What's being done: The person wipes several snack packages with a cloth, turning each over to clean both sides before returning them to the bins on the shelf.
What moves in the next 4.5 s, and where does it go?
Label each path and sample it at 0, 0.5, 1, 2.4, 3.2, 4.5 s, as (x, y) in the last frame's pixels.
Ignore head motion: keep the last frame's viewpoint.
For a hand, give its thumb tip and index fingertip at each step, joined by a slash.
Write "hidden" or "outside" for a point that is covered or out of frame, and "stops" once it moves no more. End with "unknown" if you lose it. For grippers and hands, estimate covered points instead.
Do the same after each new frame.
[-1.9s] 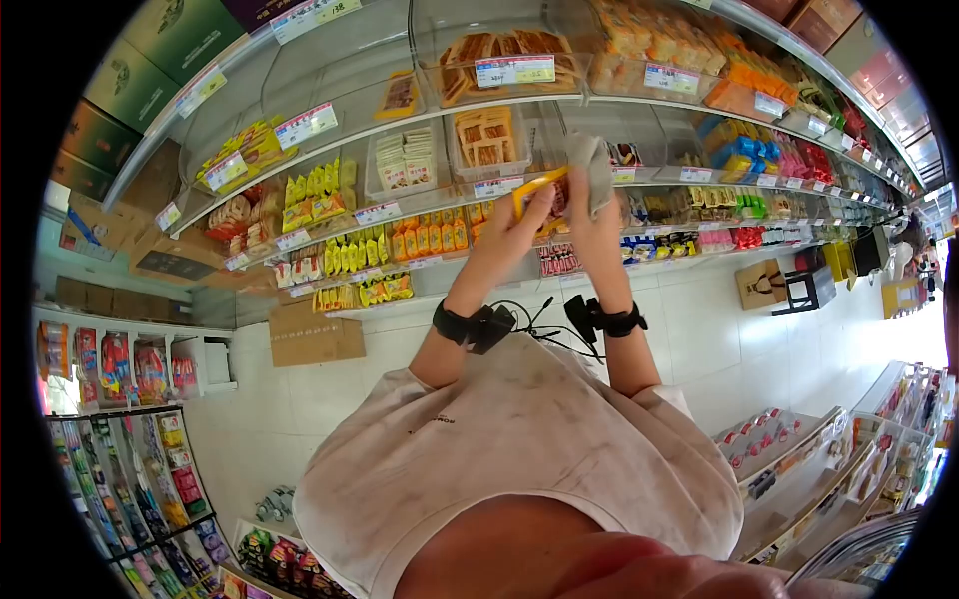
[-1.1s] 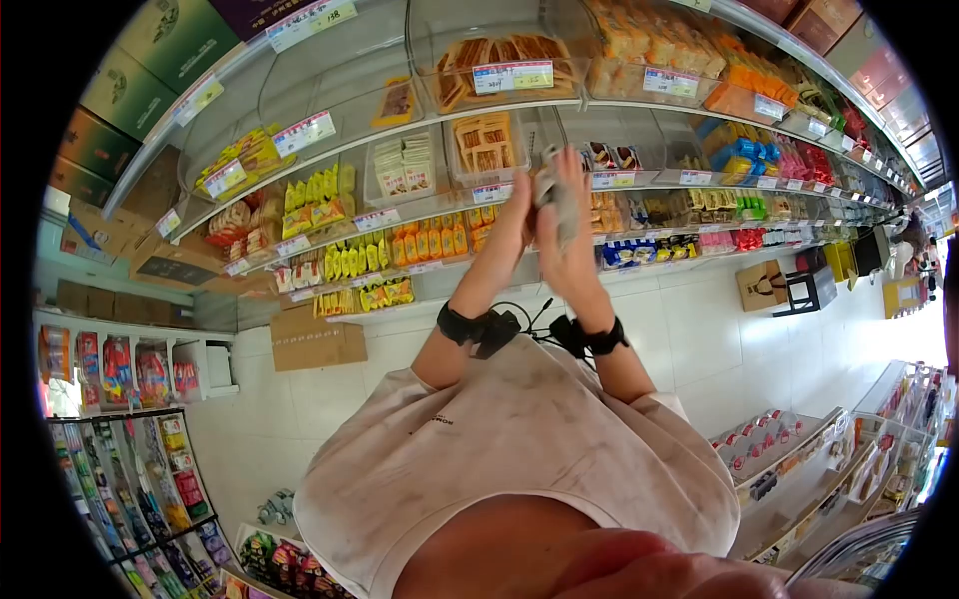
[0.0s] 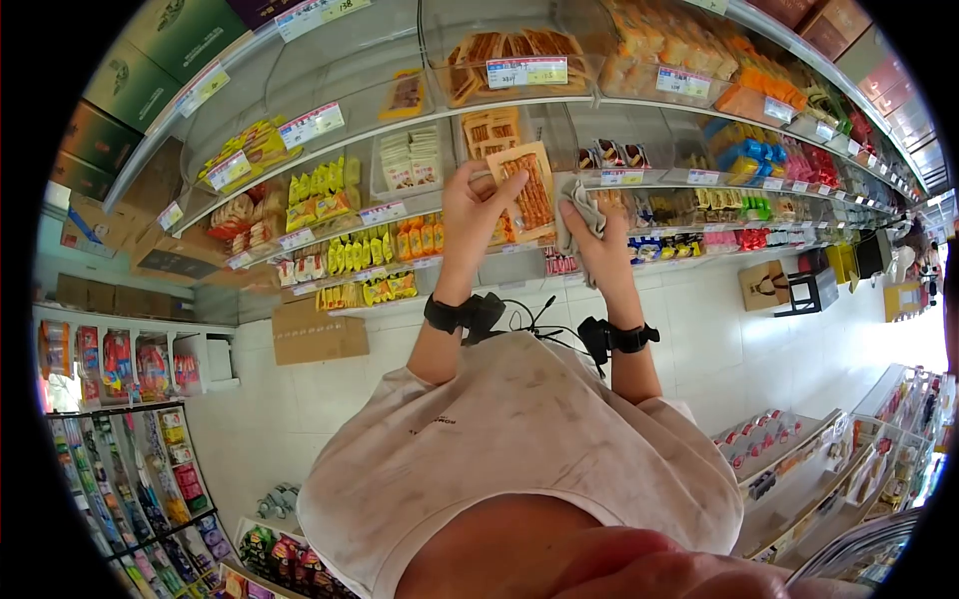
grey cloth: (583, 207) (575, 193) (462, 214) (570, 119) (570, 76) (559, 143)
yellow packet of snack sticks: (524, 193) (541, 225) (464, 216) (521, 159) (520, 38) (478, 50)
left hand: (522, 177)/(513, 165) (527, 204)/(532, 208) (448, 211)/(457, 211) (509, 128)/(515, 110) (515, 37)/(515, 12) (528, 122)/(528, 136)
right hand: (572, 204)/(573, 197) (568, 180)/(557, 181) (455, 213)/(448, 181) (540, 136)/(543, 114) (565, 85)/(562, 44) (552, 150)/(547, 147)

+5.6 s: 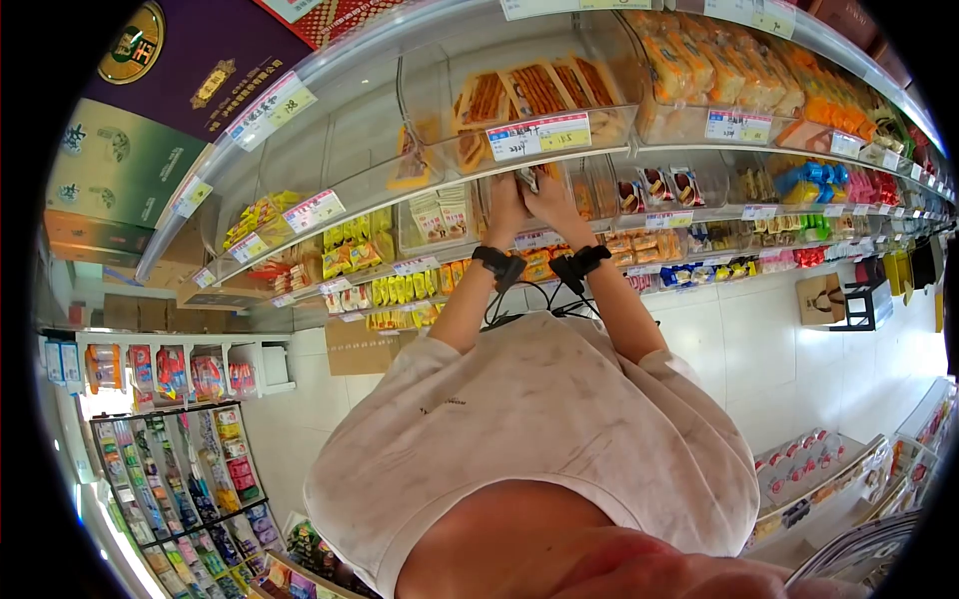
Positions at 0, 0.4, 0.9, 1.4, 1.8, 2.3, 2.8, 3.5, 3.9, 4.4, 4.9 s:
grey cloth: (529, 180) (565, 177) (522, 231) (425, 303) (475, 284) (560, 317) (597, 356) (513, 384) (544, 348) (599, 324) (619, 320)
yellow packet of snack sticks: hidden (507, 195) (480, 226) (416, 280) (432, 309) (497, 314) (529, 319) (517, 320) (541, 351) (573, 350) (565, 319)
left hand: (530, 190)/(523, 172) (501, 181)/(495, 176) (455, 220)/(455, 212) (394, 275)/(441, 260) (428, 305)/(440, 296) (496, 323)/(496, 300) (515, 331)/(513, 303) (445, 294)/(526, 282) (494, 334)/(549, 292) (602, 380)/(585, 307) (579, 343)/(567, 300)
right hand: (524, 184)/(532, 168) (547, 171)/(553, 165) (513, 209)/(514, 206) (412, 308)/(411, 271) (469, 256)/(464, 254) (531, 301)/(537, 272) (641, 325)/(606, 292) (521, 380)/(505, 340) (542, 325)/(549, 263) (597, 304)/(595, 258) (607, 309)/(603, 286)

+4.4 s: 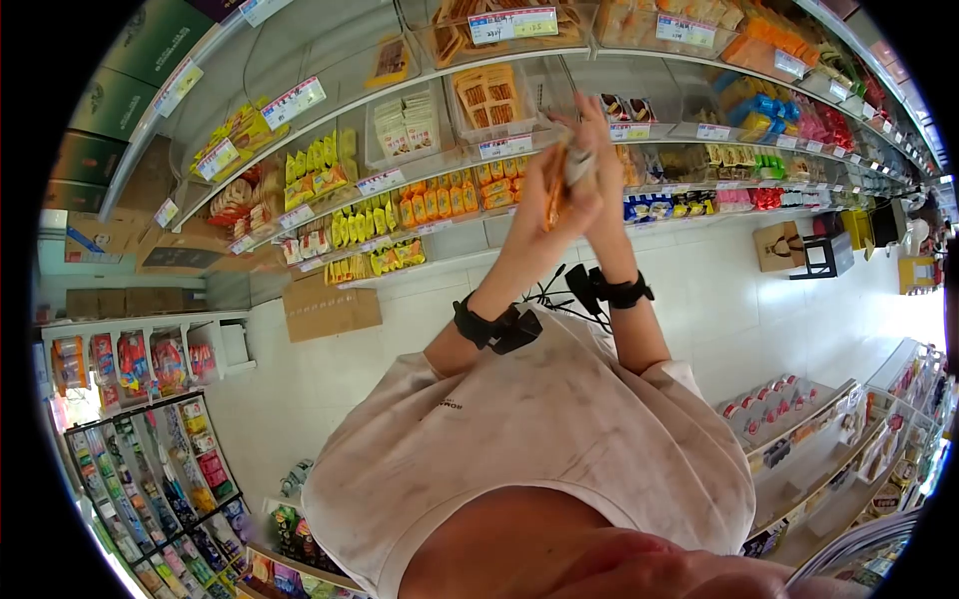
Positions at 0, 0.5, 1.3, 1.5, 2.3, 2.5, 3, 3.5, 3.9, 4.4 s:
grey cloth: (578, 162) (596, 165) (561, 180) (581, 161) (452, 182) (444, 173) (399, 170) (467, 78) (484, 2) (605, 15)
yellow packet of snack sticks: (556, 183) (543, 163) (540, 185) (545, 180) (466, 231) (445, 233) (423, 147) (440, 42) outside (448, 4)
left hand: (591, 197)/(564, 139) (560, 179)/(545, 144) (525, 164)/(523, 155) (530, 168)/(530, 176) (446, 226)/(449, 225) (421, 226)/(426, 227) (396, 164)/(411, 162) (425, 58)/(408, 25) outside (503, 7)/(482, 6)
right hand: (576, 134)/(569, 105) (583, 150)/(577, 136) (562, 179)/(551, 185) (586, 162)/(567, 165) (438, 187)/(454, 175) (441, 168)/(453, 161) (405, 196)/(389, 152) (462, 89)/(447, 47) (488, 16)/outside (557, 7)/outside

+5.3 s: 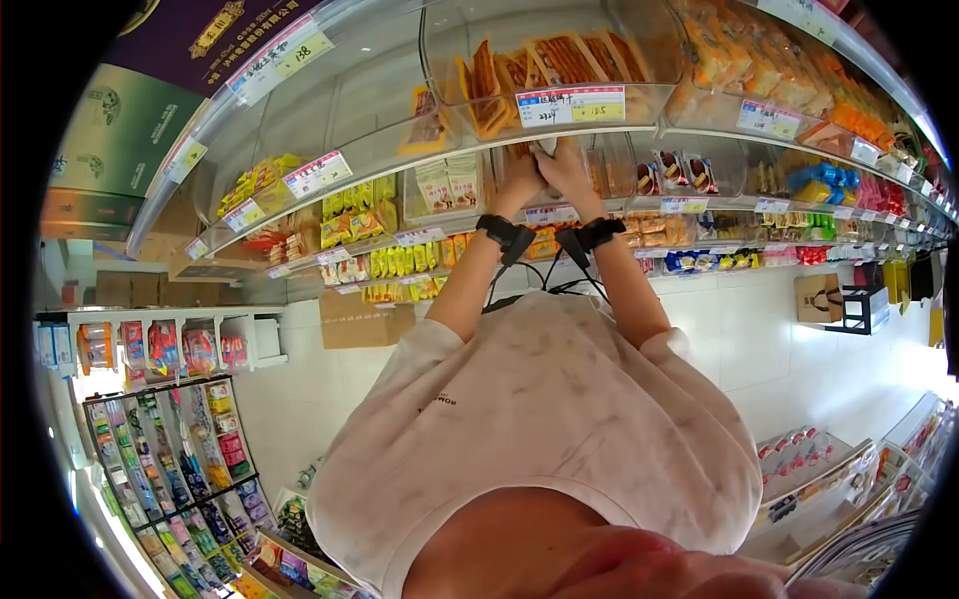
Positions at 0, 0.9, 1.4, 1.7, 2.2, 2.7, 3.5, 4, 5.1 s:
grey cloth: (547, 147) (565, 153) (582, 183) (554, 210) (465, 291) (595, 271) (728, 309) (754, 337) (702, 360)
yellow packet of snack sticks: hidden (531, 153) (509, 172) (489, 201) (439, 267) (517, 290) (688, 318) (693, 323) (718, 313)
left hand: (545, 173)/(538, 159) (540, 176)/(530, 163) (492, 173)/(492, 168) (480, 208)/(474, 197) (419, 263)/(459, 236) (501, 282)/(512, 267) (705, 348)/(706, 324) (700, 312)/(693, 303) (703, 327)/(705, 307)
right hand: (536, 144)/(542, 140) (558, 160)/(563, 145) (594, 163)/(572, 159) (528, 204)/(535, 186) (440, 293)/(441, 244) (563, 275)/(566, 250) (698, 311)/(704, 272) (748, 329)/(733, 310) (695, 355)/(718, 319)

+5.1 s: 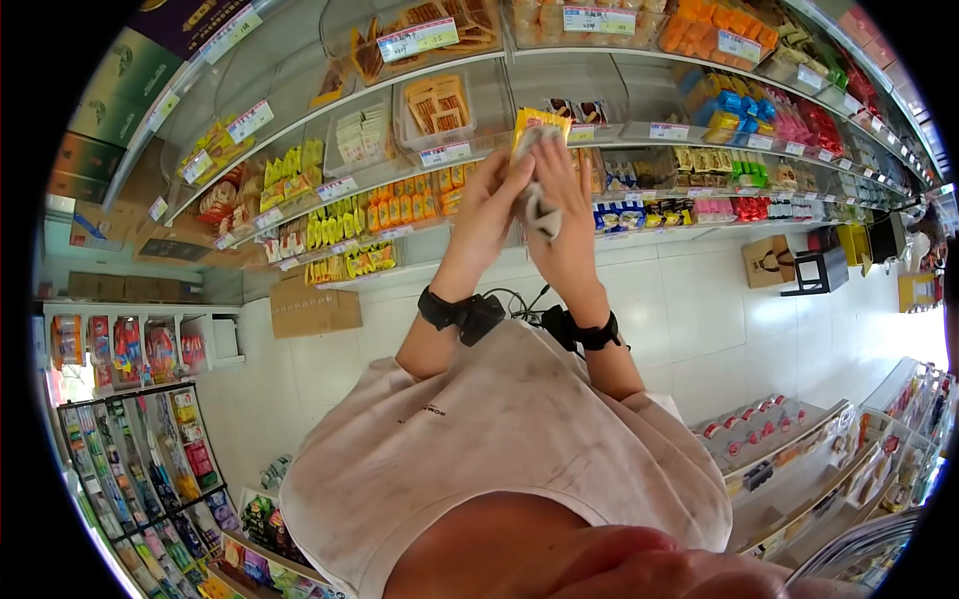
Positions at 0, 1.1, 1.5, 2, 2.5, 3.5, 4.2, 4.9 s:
grey cloth: (539, 202) (388, 148) (378, 139) (437, 79) (530, 27) (494, 36) (449, 92) (444, 98)
yellow packet of snack sticks: (539, 150) (387, 173) (387, 180) (436, 99) (474, 42) (375, 33) stops
left hand: (524, 161)/(534, 155) (327, 183)/(328, 171) (334, 199)/(337, 174) (377, 127)/(379, 82) (409, 46)/(417, 26) (383, 22)/(381, 18) (430, 111)/(423, 105) (440, 119)/(440, 126)
right hand: (536, 203)/(537, 151) (366, 141)/(377, 143) (359, 126)/(376, 122) (403, 69)/(410, 73) (506, 4)/(499, 10) (489, 18)/(472, 21) (429, 85)/(437, 90) (432, 97)/(441, 101)

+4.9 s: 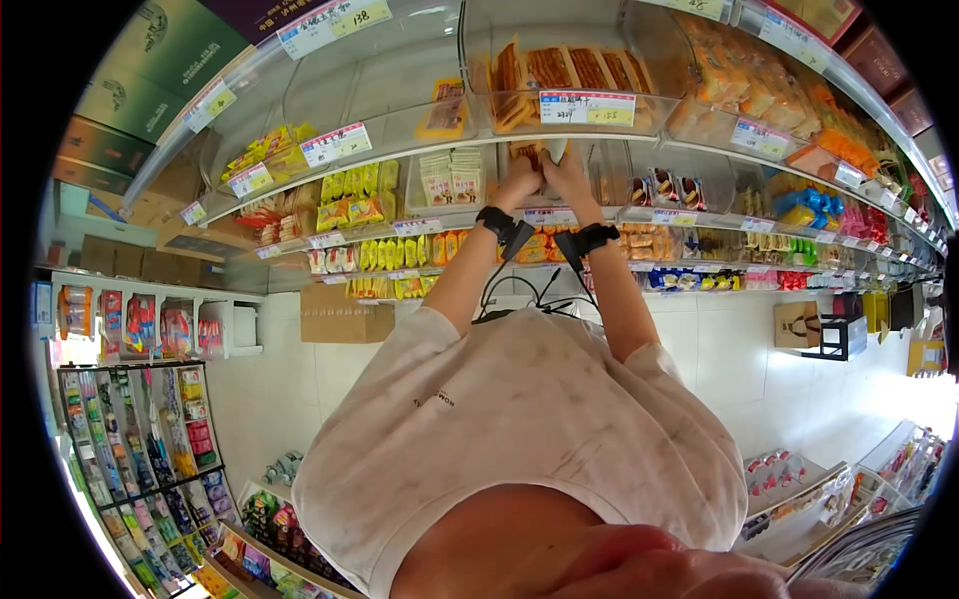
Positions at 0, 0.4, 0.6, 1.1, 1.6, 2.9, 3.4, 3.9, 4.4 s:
grey cloth: (554, 150) (579, 166) (596, 182) (503, 232) (445, 276) (705, 333) (678, 330) (754, 314) (750, 316)
yellow packet of snack sticks: (526, 153) (524, 155) (510, 168) (451, 215) (420, 257) (657, 311) (699, 287) (705, 341) (708, 293)
left hand: (543, 171)/(540, 176) (533, 162)/(534, 151) (496, 170)/(498, 163) (436, 224)/(409, 205) (419, 263)/(443, 229) (662, 309)/(663, 281) (669, 303)/(686, 277) (723, 341)/(714, 334) (704, 307)/(696, 278)
right hand: (543, 147)/(549, 151) (567, 154)/(556, 156) (601, 161)/(589, 151) (484, 221)/(492, 212) (424, 268)/(417, 224) (696, 322)/(693, 294) (661, 337)/(694, 290) (751, 301)/(733, 293) (761, 303)/(743, 288)

